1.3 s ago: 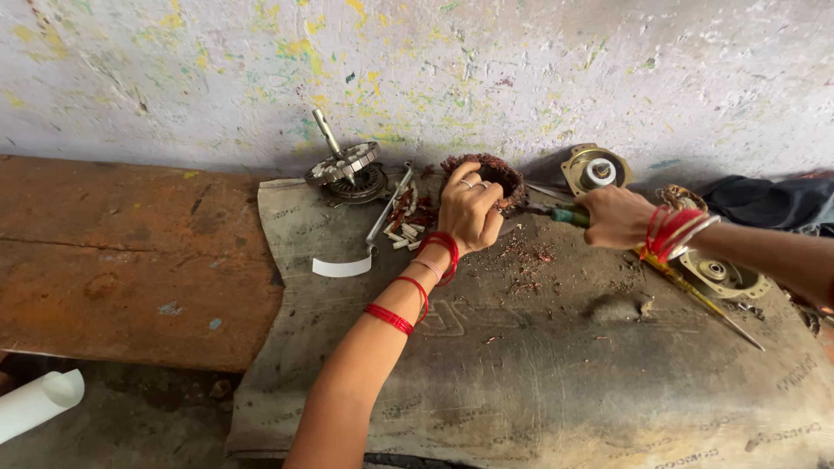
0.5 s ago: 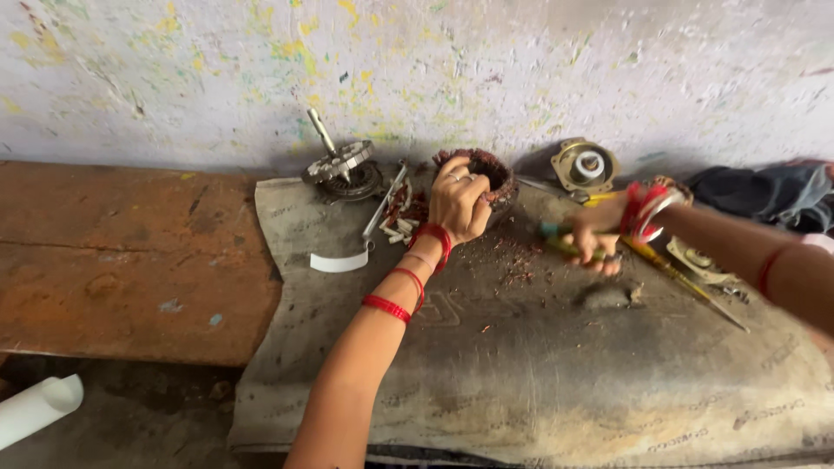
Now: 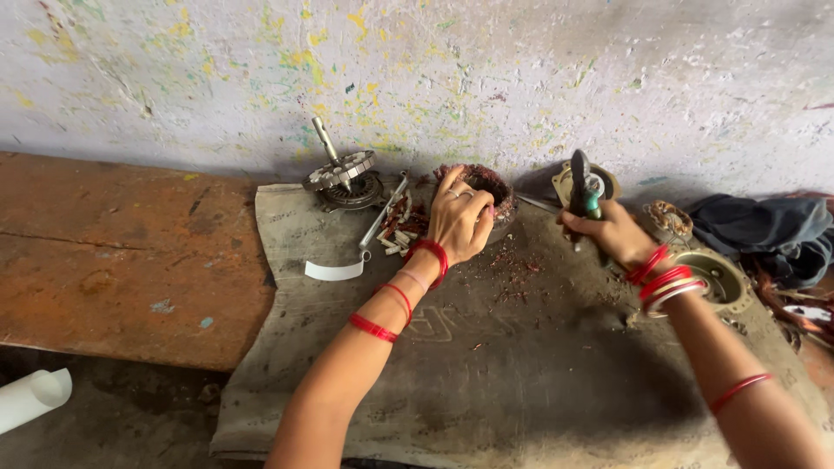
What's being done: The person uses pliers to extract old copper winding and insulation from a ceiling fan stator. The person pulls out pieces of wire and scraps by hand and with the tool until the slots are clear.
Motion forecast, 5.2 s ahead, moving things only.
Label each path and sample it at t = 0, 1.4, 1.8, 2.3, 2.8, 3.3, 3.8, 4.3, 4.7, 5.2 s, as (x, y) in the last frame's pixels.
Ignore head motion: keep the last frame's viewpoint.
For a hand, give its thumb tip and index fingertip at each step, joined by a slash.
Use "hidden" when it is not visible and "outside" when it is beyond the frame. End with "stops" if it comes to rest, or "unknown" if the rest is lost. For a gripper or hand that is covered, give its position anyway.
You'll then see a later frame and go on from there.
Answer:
green-handled pliers: (584, 195) (573, 209) (564, 217) (560, 224) (558, 227) (557, 228) (554, 229) (559, 227) (554, 232) (552, 230)
left hand: (487, 206)/(488, 207) (498, 205)/(462, 198) (514, 228)/(492, 205) (512, 223)/(486, 223) (478, 176)/(495, 156) (509, 227)/(474, 208) (496, 248)/(487, 217) (510, 241)/(493, 219) stops
right hand: (568, 216)/(566, 226) (555, 219)/(558, 214) (557, 229)/(565, 198) (560, 236)/(565, 204) (558, 239)/(565, 213) (558, 240)/(566, 211) (560, 241)/(566, 211) (569, 243)/(572, 202) (577, 246)/(584, 234) (564, 246)/(578, 215)

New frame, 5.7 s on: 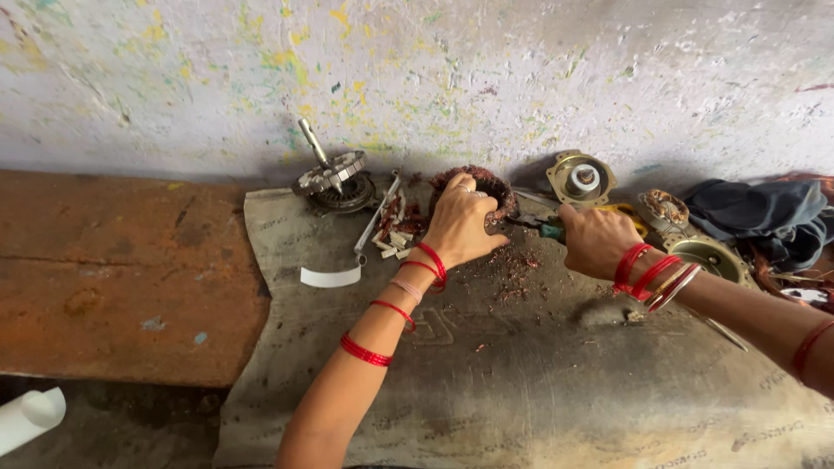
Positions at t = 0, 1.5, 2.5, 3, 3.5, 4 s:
green-handled pliers: (551, 229) (558, 226) (582, 224) (551, 226) (542, 230) (543, 236)
left hand: (507, 236)/(485, 218) (509, 224)/(487, 216) (495, 197)/(481, 215) stops
right hand: (579, 243)/(575, 226) (586, 244)/(575, 240) (582, 243)/(598, 236) (582, 248)/(580, 222) (570, 243)/(578, 233) (568, 254)/(569, 237)

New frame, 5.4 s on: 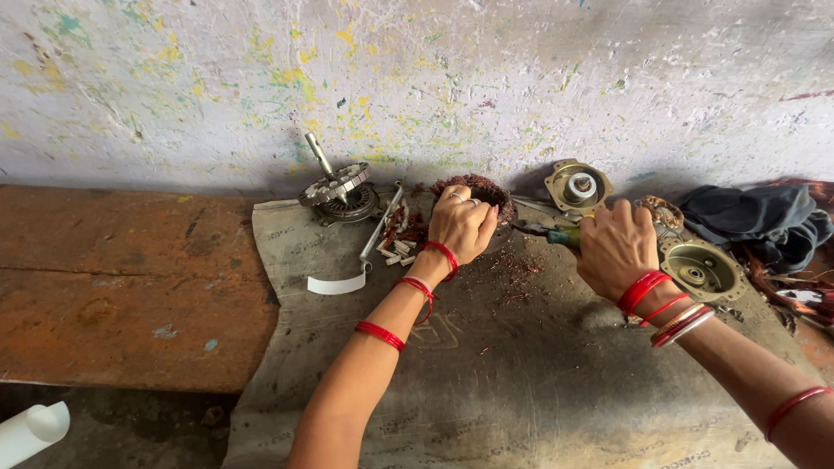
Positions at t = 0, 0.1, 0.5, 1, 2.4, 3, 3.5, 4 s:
green-handled pliers: (560, 236) (562, 235) (556, 232) (548, 235) (556, 216) (564, 244) (577, 221) (579, 222)
left hand: (495, 206)/(482, 222) (495, 207)/(482, 223) (495, 207)/(481, 223) (497, 205)/(484, 220) (494, 212)/(486, 221) (494, 212)/(484, 224) (498, 207)/(493, 212) (525, 233)/(494, 222)
right hand: (588, 245)/(600, 238) (595, 246)/(601, 240) (585, 250)/(591, 221) (578, 254)/(585, 234) (600, 231)/(569, 226) (582, 245)/(574, 219) (580, 235)/(583, 202) (601, 227)/(593, 193)

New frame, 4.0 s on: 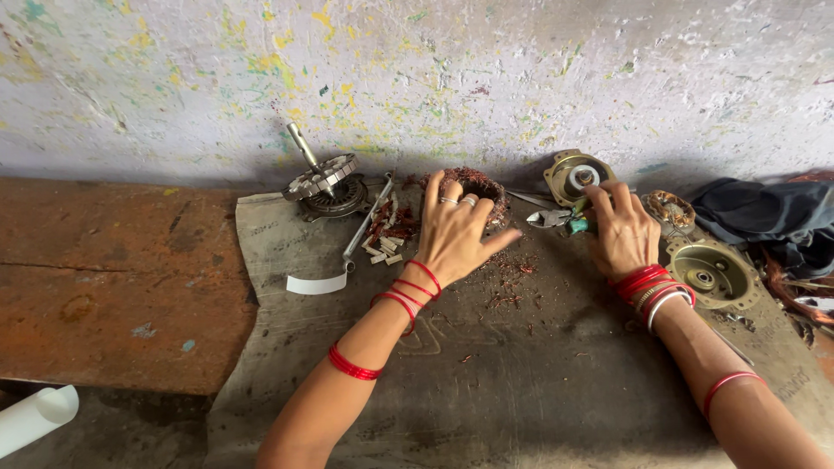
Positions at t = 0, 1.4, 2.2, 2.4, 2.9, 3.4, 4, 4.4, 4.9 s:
fan stator with copper windings: (468, 205) (453, 194) (467, 202) stops
green-handled pliers: (575, 220) (568, 228) (561, 221) (554, 223) (551, 222) (544, 225) (535, 231) (530, 234) (539, 232)
left hand: (513, 232)/(481, 220) (471, 213)/(447, 198) (504, 237)/(484, 221) (505, 233)/(482, 216) (507, 233)/(484, 207) (504, 237)/(477, 219) stops
right hand: (599, 226)/(590, 189) (586, 239)/(580, 191) (583, 227)/(584, 192) (580, 237)/(579, 199) (574, 246)/(576, 197) (570, 247)/(575, 207) (560, 239)/(578, 218) (555, 246)/(570, 228) (571, 253)/(569, 233)

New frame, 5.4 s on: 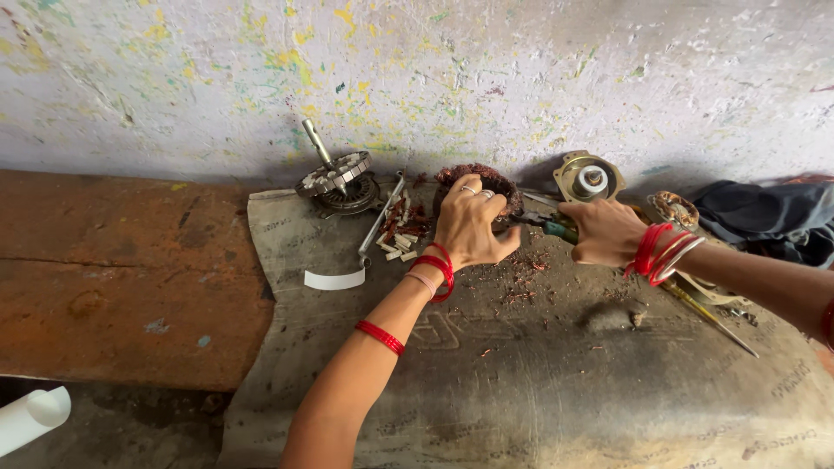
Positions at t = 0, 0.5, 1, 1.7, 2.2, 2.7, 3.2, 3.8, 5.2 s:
green-handled pliers: (555, 227) (553, 232) (561, 237) (598, 216) (582, 231) (571, 233) (554, 226) (550, 221) (548, 219)
left hand: (516, 225)/(494, 221) (493, 225)/(484, 222) (494, 221)/(487, 214) (492, 223)/(488, 216) (492, 207)/(492, 193) (505, 241)/(482, 220) stops
right hand: (586, 250)/(577, 232) (575, 256)/(579, 238) (587, 259)/(588, 244) (572, 242)/(575, 234) (590, 249)/(601, 203) (590, 256)/(593, 201) (587, 252)/(586, 211) (581, 240)/(584, 213) (587, 232)/(586, 211)

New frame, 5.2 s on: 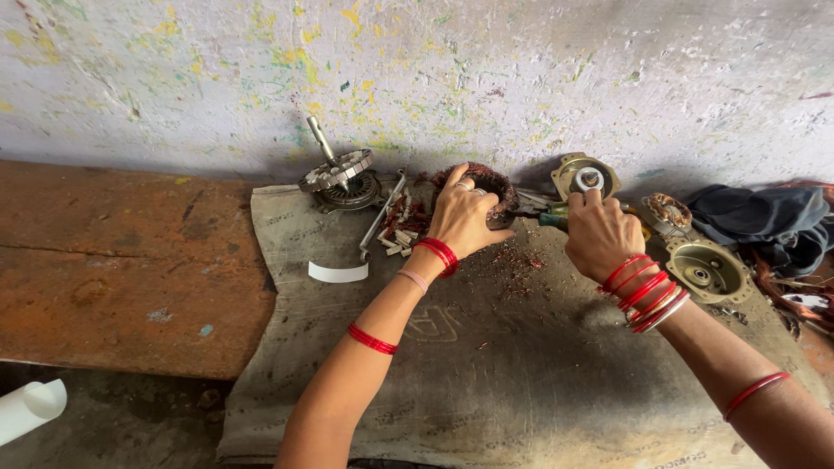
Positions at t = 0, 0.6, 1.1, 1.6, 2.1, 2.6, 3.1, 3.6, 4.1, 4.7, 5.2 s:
green-handled pliers: (550, 216) (552, 221) (554, 220) (552, 221) (554, 220) (553, 221) (554, 223) (559, 214) (593, 186) (566, 205) (558, 208)
left hand: (510, 232)/(489, 213) (510, 231)/(489, 214) (513, 231)/(490, 214) (512, 231)/(490, 214) (510, 230)/(490, 213) (511, 230)/(491, 212) (514, 227)/(492, 211) (509, 234)/(490, 216) (501, 192)/(489, 216) (462, 164)/(448, 190) (485, 178)/(472, 205)
right hand: (588, 229)/(587, 209) (588, 241)/(589, 220) (591, 236)/(584, 207) (583, 234)/(587, 216) (587, 232)/(587, 210) (587, 234)/(589, 213) (576, 237)/(579, 230) (587, 242)/(571, 236) (566, 193)/(562, 196) (571, 217)/(574, 179) (572, 223)/(575, 181)

